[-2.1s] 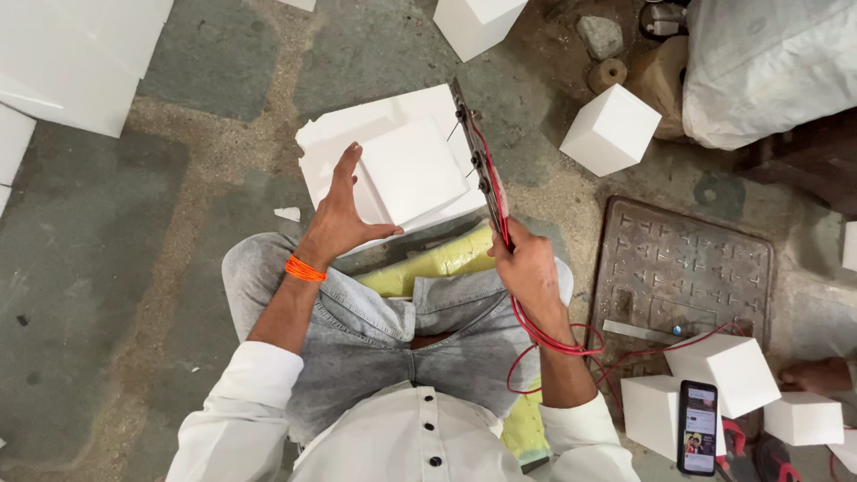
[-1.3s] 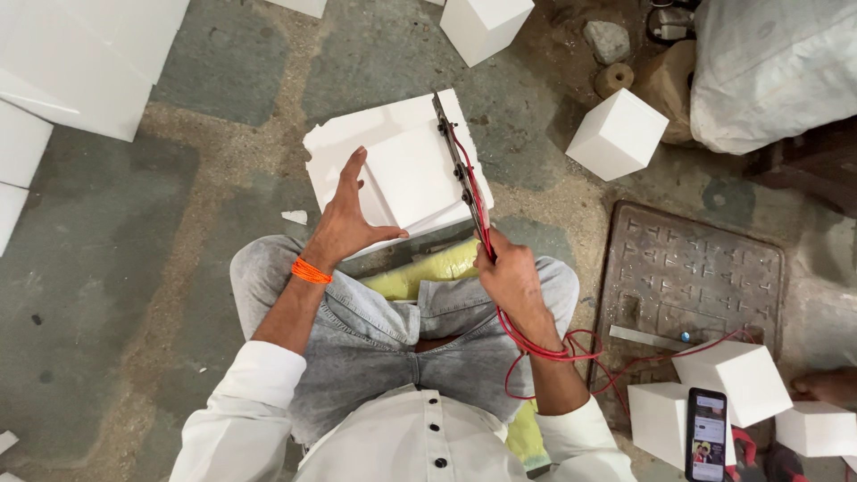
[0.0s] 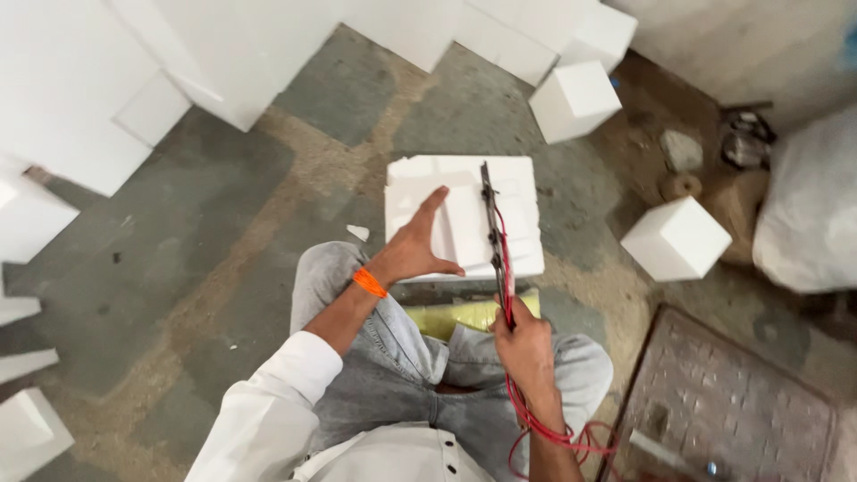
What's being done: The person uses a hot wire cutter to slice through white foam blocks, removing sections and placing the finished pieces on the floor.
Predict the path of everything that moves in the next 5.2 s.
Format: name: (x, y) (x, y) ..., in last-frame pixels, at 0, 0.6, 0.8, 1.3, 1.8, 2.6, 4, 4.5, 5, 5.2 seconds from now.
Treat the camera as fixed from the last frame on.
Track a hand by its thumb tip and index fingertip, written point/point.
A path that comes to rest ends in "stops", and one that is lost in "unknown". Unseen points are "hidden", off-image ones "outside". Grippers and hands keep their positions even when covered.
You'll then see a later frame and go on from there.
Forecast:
hot wire cutter with red cable: (497, 238) (471, 233) (469, 231) (452, 231) (455, 235) (630, 305) (628, 295) (623, 299) (609, 299) (612, 295)
white foam block: (479, 225) (470, 223) (474, 219) (475, 215) (485, 214) (485, 214) (453, 191) (520, 285) outside outside
left hand: (462, 274)/(443, 187) (449, 274)/(428, 184) (451, 272)/(428, 182) (447, 273)/(423, 179) (434, 256)/(387, 165) (359, 248)/(327, 199) (450, 255)/(470, 207) (464, 269)/(462, 240) outside (327, 278)/(282, 251)
right hand: (499, 311)/(498, 296) (477, 310)/(476, 294) (475, 310)/(471, 295) (460, 314)/(458, 296) (468, 322)/(461, 299) (598, 324)/(597, 315) (596, 315)/(593, 305) (592, 318)/(591, 310) (579, 316)/(577, 310) (580, 315)/(578, 307)

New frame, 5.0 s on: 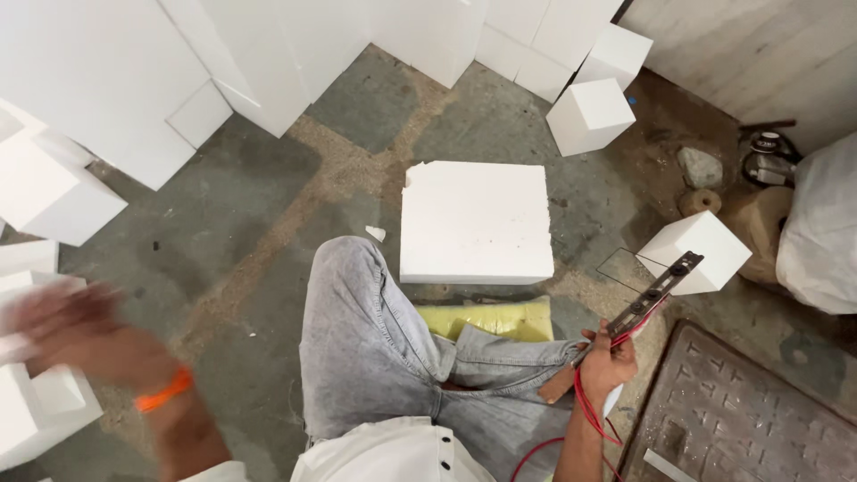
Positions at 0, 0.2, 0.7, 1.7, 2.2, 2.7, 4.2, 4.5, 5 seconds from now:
hot wire cutter with red cable: (636, 313) (639, 309) (659, 329) (708, 362) (687, 362) (681, 357) (583, 222) (571, 219) (573, 219)
white foam block: (34, 328) (53, 297) (53, 297) hidden hidden hidden hidden hidden hidden
white foam block: (695, 252) (695, 252) (695, 252) (695, 252) (718, 242) (590, 159) (509, 208) stops
left hand: (47, 305)/(72, 290) (356, 262)/(318, 234) outside/(740, 481) (725, 270)/(739, 247) (691, 248)/(714, 228) (571, 203)/(573, 172) (477, 252)/(468, 163) stops
right hand: (603, 329)/(601, 322) (604, 327)/(603, 319) (616, 342)/(616, 333) (658, 355)/(665, 346) (658, 357)/(659, 350) (652, 352)/(656, 348) (578, 289)/(579, 283) (566, 285)/(566, 280) (568, 287)/(566, 279)

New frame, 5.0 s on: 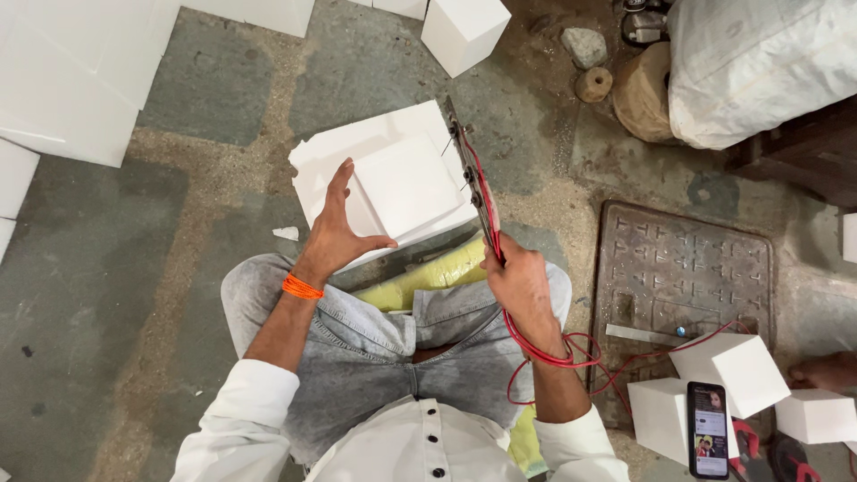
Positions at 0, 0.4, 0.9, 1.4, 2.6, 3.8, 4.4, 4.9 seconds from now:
hot wire cutter with red cable: (473, 181) (457, 184) (440, 190) (429, 198) (401, 208) (389, 218) (580, 233) (579, 234)
white foam block: (406, 185) (403, 187) (399, 193) hidden (401, 190) (399, 206) stops
small white foam cutout: hidden hidden hidden hidden hidden hidden (360, 209) (316, 216)
right hand: (490, 250)/(487, 242) (475, 255)/(476, 244) (460, 265)/(461, 256) (450, 269)/(450, 260) (427, 283)/(426, 271) (422, 296)/(414, 279) (552, 259)/(549, 252) (553, 258)/(549, 251)

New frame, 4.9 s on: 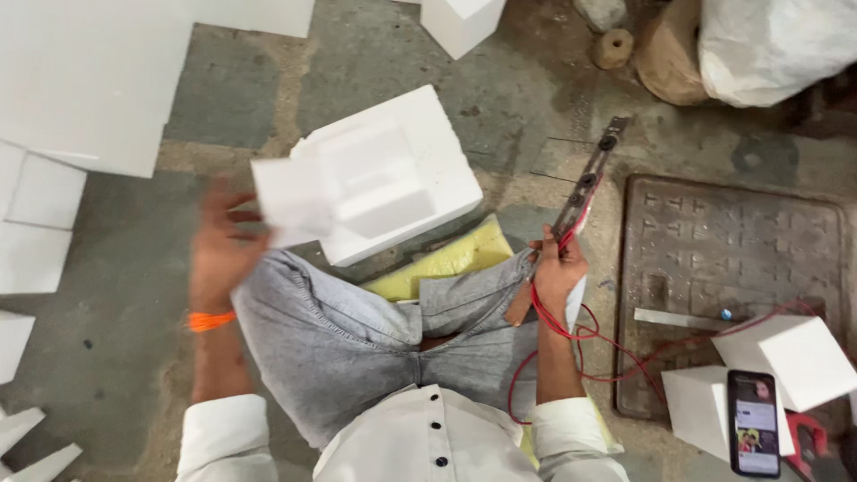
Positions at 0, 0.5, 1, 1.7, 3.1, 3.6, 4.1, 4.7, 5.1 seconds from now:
hot wire cutter with red cable: (577, 208) (570, 200) (562, 206) (552, 201) (553, 203) (549, 216) (559, 206) (571, 187) (565, 202)
white foam block: (379, 183) (379, 183) (379, 183) (379, 183) (403, 213) outside hidden hidden hidden
white foam block: (462, 21) (462, 21) (462, 21) (462, 21) (462, 21) (462, 21) (462, 21) outside (395, 8)
small white foam cutout: (295, 199) (173, 148) (172, 126) (64, 161) hidden hidden hidden hidden hidden
left hand: (274, 231)/(221, 175) (265, 206)/(233, 181) (206, 134)/(133, 122) (58, 196)/(55, 217) (399, 239)/(396, 209) outside (201, 163)/(182, 145) (464, 12)/outside (375, 87)/(355, 63)
right hand: (550, 235)/(546, 228) (545, 230)/(540, 224) (538, 232)/(535, 226) (531, 225)/(528, 219) (530, 227)/(526, 222) (529, 236)/(525, 229) (534, 230)/(533, 222) (542, 213)/(541, 207) (539, 222)/(537, 215)

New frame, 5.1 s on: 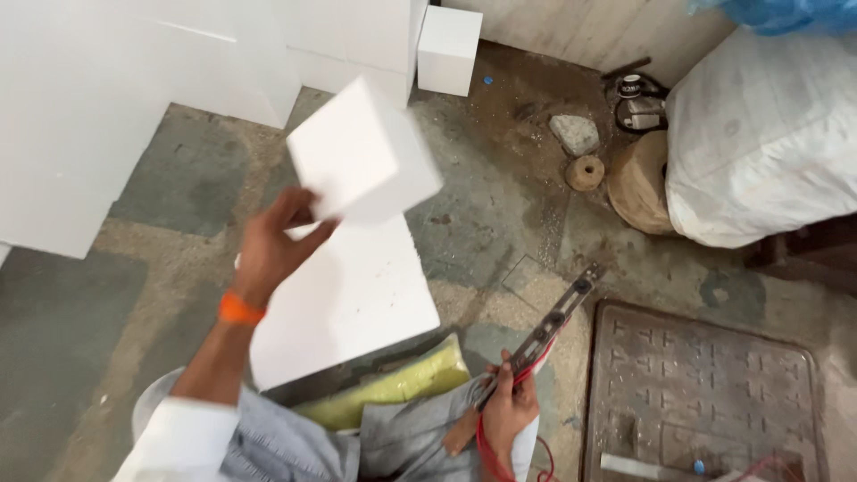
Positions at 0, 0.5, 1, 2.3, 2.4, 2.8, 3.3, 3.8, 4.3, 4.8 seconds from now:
hot wire cutter with red cable: (536, 345) (526, 349) (477, 319) (388, 305) (383, 305) (368, 313) (351, 319) (338, 325) (326, 328) (315, 332)
white foam block: (364, 154) (331, 310) (319, 312) (318, 317) (316, 318) (313, 320) stops
left hand: (336, 226)/(316, 199) (321, 364)/(293, 304) (310, 372)/(261, 268) (318, 369)/(268, 277) stops
right hand: (506, 366)/(505, 353) (502, 369)/(499, 358) (474, 402)/(475, 382) (406, 391)/(407, 387) (402, 393)/(405, 388) (388, 402)/(388, 397) (372, 408)/(374, 400) (361, 415)/(359, 402) (351, 420)/(347, 404) (338, 424)/(339, 410)

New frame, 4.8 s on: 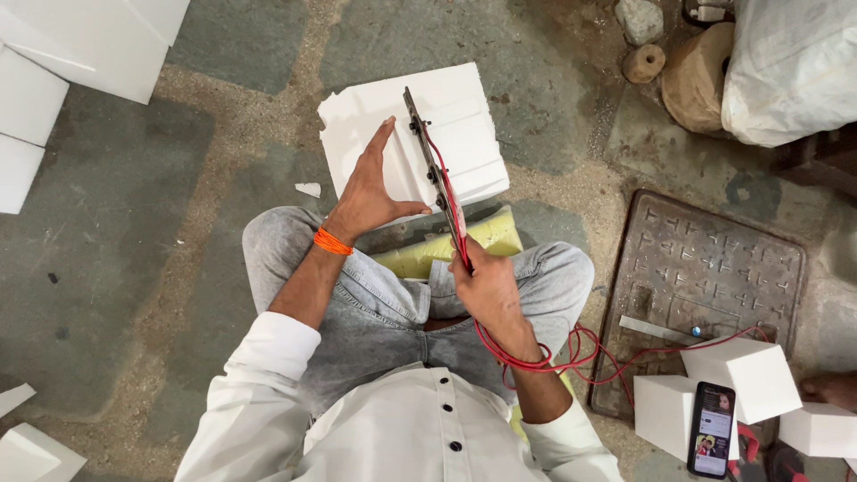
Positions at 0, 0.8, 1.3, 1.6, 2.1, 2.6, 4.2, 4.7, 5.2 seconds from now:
hot wire cutter with red cable: (435, 174) (425, 180) (617, 201) (606, 224) (613, 224) (619, 226) (612, 214) stops
small white foam cutout: hidden hidden (400, 167) (346, 173) (571, 112) hidden hidden hidden hidden
left hand: (428, 215)/(386, 120) (420, 214)/(359, 112) (351, 210)/(305, 127) (330, 202)/(288, 138) (448, 152)/(454, 128) (545, 315)/(564, 260) unknown
right hand: (455, 254)/(454, 244) (450, 262)/(447, 248) (579, 237)/(580, 224) (576, 245)/(574, 237) (582, 243)/(581, 235) (588, 246)/(587, 241) (578, 217)/(580, 214) (569, 218)/(571, 216) (581, 224)/(582, 220)

